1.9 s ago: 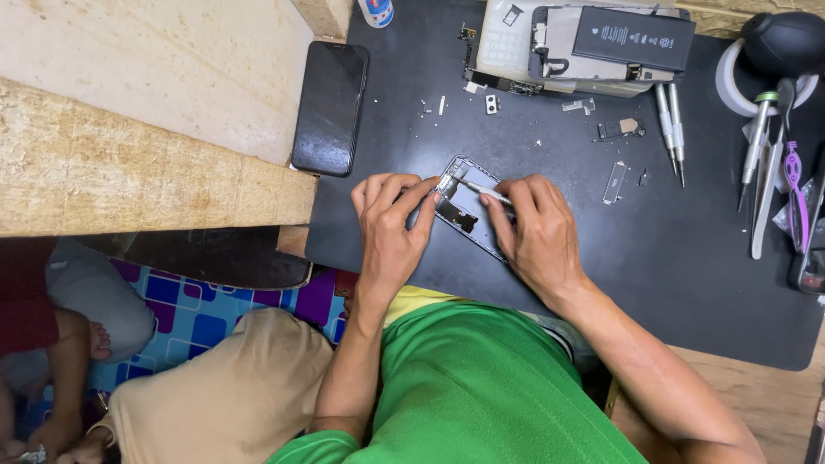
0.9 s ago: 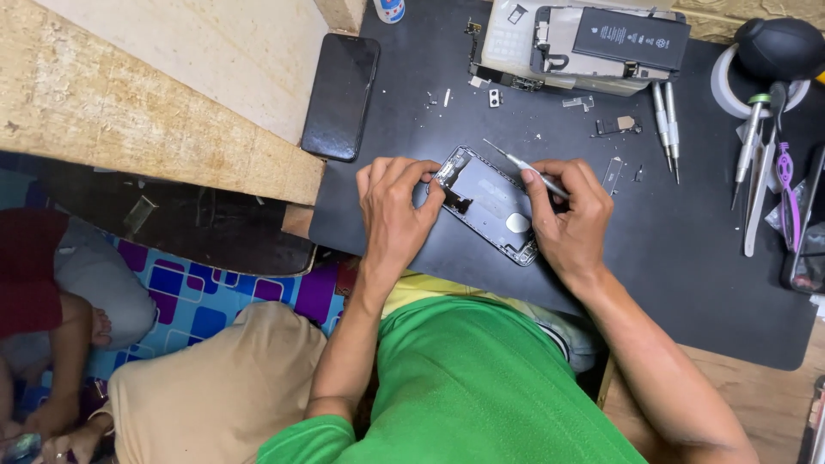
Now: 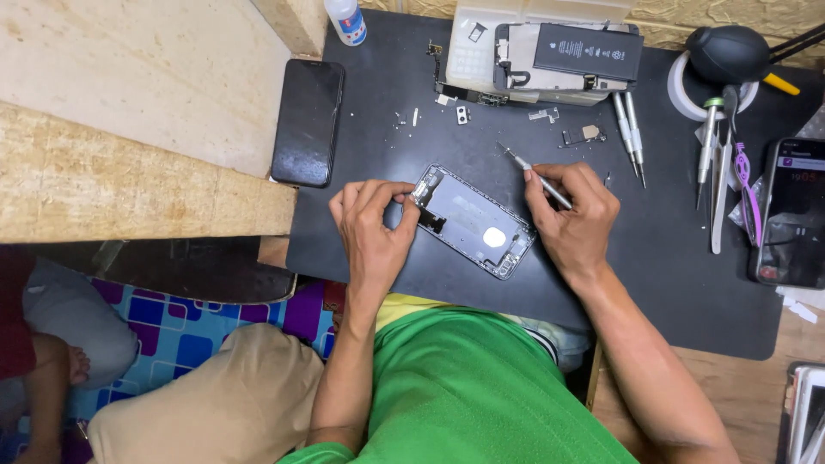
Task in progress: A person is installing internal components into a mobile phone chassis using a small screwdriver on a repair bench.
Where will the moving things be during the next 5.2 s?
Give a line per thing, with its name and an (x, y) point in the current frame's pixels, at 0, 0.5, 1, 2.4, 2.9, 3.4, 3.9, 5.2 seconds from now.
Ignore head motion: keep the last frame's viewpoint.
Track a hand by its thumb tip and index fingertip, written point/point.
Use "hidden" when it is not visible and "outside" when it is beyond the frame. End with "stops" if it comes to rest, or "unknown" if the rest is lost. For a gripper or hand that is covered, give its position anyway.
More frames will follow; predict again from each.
silver screwdriver with red cap: (539, 179) (540, 179) (518, 193) (468, 219) stops
right hand: (533, 170)/(537, 174) (531, 170)/(536, 175) (511, 184)/(515, 186) (460, 217)/(462, 214) (456, 219)/(459, 214) (456, 219)/(459, 214) (453, 217)/(450, 218) (449, 220)/(454, 214)

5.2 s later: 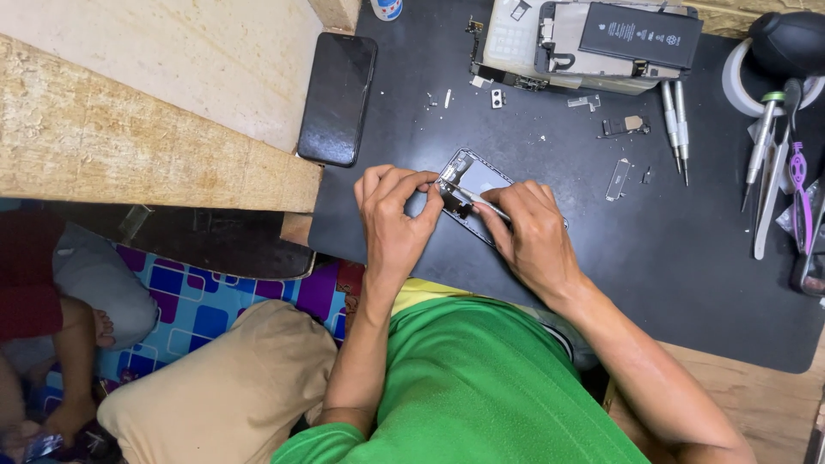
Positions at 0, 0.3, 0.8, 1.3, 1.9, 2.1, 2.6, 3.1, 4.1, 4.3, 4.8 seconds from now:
open grey phone chassis: (485, 204) (493, 210) (500, 210) (492, 212) (507, 228) (517, 234) (527, 224) stops
silver screwdriver with red cap: (490, 206) (535, 190) (579, 162) (567, 228) (568, 270) (563, 292) (564, 286) (562, 286) (649, 240) (704, 222) (624, 101)
left hand: (438, 187)/(440, 179) (444, 181)/(440, 176) (455, 175)/(442, 166) (457, 199)/(429, 176) (474, 205)/(467, 174) (495, 199)/(497, 162) (513, 187)/(519, 161) (513, 188)/(518, 164) (516, 180)/(516, 164) stops
right hand: (476, 203)/(482, 198) (526, 186)/(532, 186) (579, 160)/(575, 155) (544, 261)/(554, 215) (532, 296)/(555, 257) (529, 302)/(556, 276) (527, 294)/(557, 278) (526, 294)/(556, 278) (659, 263)/(664, 248) (675, 228)/(674, 196) (617, 102)/(696, 62)

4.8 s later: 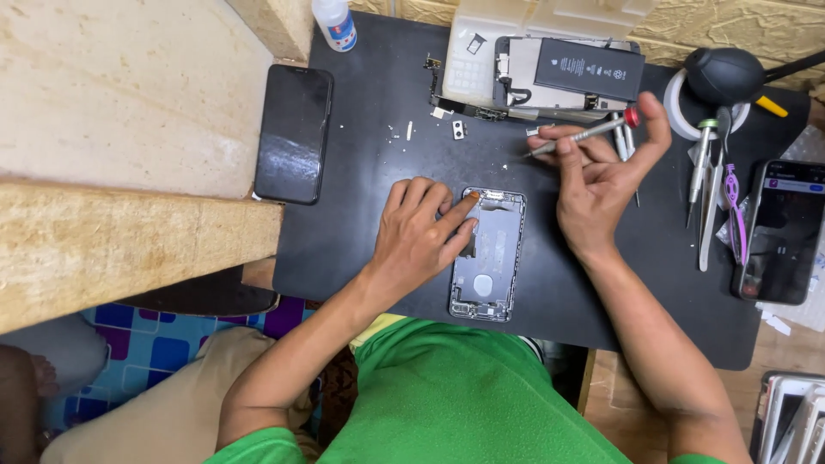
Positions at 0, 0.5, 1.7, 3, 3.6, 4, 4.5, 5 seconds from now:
silver screwdriver with red cap: (577, 137) (563, 141) (567, 136) (562, 173) (556, 174) (554, 175) (523, 185) (525, 187)
right hand: (570, 136)/(642, 104) (550, 145)/(609, 107) (557, 137)/(618, 101) (551, 175)/(613, 142) (543, 177)/(596, 143) (542, 179)/(594, 144) (512, 189)/(538, 155) (514, 188)/(540, 162)

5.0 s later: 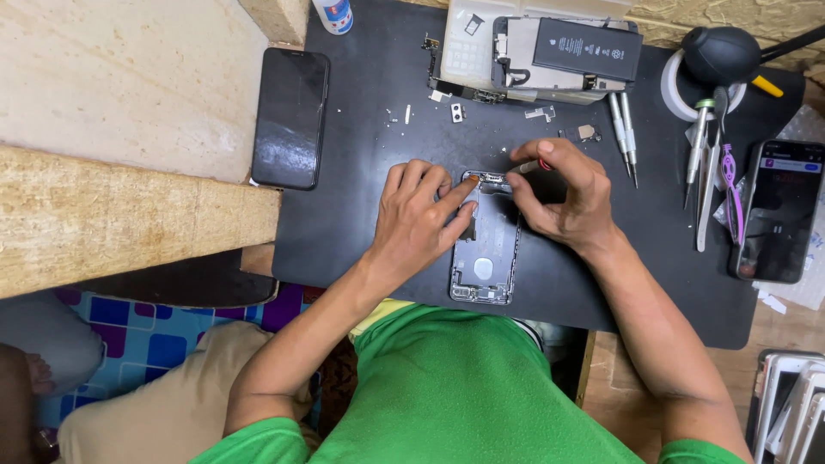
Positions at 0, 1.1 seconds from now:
silver screwdriver with red cap: (526, 168) (570, 139)
right hand: (514, 169)/(541, 140) (547, 144)/(616, 110)

